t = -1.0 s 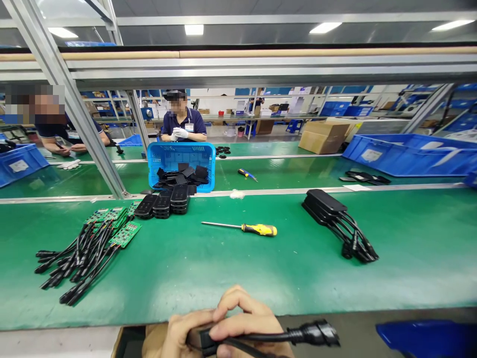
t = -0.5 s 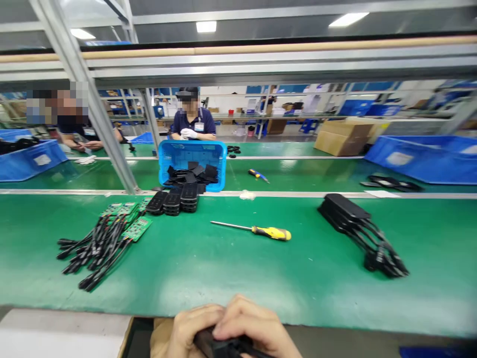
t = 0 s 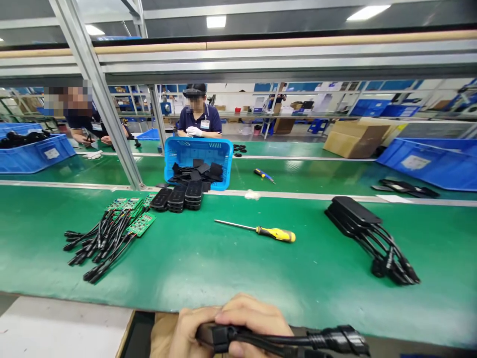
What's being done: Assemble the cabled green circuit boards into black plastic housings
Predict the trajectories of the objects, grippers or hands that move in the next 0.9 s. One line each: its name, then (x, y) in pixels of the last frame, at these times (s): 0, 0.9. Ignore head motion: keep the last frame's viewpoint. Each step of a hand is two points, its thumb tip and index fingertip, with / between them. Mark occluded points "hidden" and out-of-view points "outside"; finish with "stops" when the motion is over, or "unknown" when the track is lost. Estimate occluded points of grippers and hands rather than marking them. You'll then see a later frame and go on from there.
left hand: (215, 332)/(211, 312) (225, 329)/(229, 312)

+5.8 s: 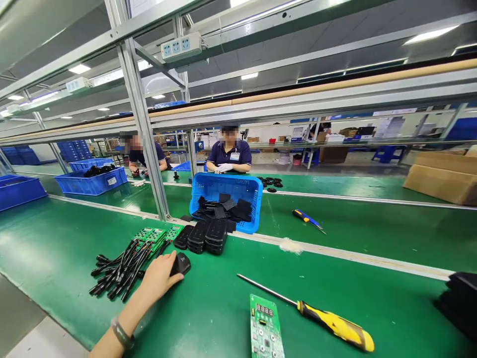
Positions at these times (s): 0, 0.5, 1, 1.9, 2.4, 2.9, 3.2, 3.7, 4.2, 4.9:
green circuit board with cables: hidden (277, 330) outside outside (218, 354) (228, 333) (219, 352) (218, 357) outside (227, 348)
black plastic housing shell: (177, 265) (218, 354) outside outside outside outside outside outside outside (224, 348)
left hand: (180, 274)/(178, 253) outside/(210, 315) outside/(211, 309) outside/(212, 311) outside/(206, 309) outside/(212, 313) outside/(210, 313) outside/(209, 317) outside/(209, 315) outside

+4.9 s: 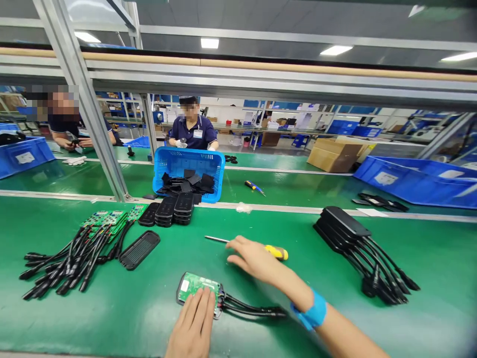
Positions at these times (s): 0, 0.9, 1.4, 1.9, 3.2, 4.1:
green circuit board with cables: (200, 293) (199, 290) (203, 293) (207, 296) (183, 302) (176, 340)
black plastic housing shell: (198, 294) (197, 291) (200, 297) (204, 303) (178, 304) (172, 344)
yellow and black screwdriver: (257, 248) (212, 249) (188, 260) (247, 260) (266, 232) (266, 232)
left hand: (196, 323)/(214, 297) (201, 323)/(215, 298) (209, 316)/(217, 298) (208, 329)/(214, 298) (183, 280)/(194, 265) (170, 341)/(184, 304)
right hand: (231, 259)/(227, 254) (197, 247)/(202, 255) (181, 267)/(190, 276) (232, 259)/(234, 268) (198, 324)/(194, 307) outside

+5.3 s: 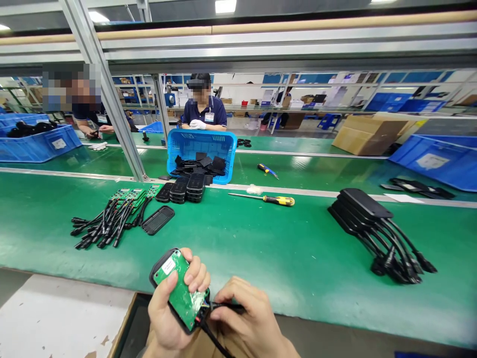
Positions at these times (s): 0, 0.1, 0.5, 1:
left hand: (176, 272)/(188, 263) (176, 274)/(188, 265) (175, 287)/(186, 273) (170, 304)/(186, 283)
right hand: (208, 310)/(216, 311) (210, 308)/(218, 310) (212, 300)/(215, 319) (208, 307)/(216, 323)

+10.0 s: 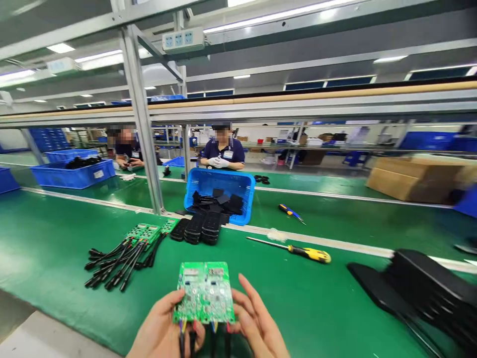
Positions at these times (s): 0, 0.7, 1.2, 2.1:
joined pair of cabled green circuit boards: (203, 292) (229, 338) (228, 330) (262, 330)
left hand: (191, 291)/(201, 297) (231, 316)/(228, 326) (237, 309)/(234, 317) (247, 312)/(234, 318)
right hand: (241, 310)/(238, 281) (249, 291)/(251, 303) (235, 300)/(233, 308) (233, 288)/(237, 296)

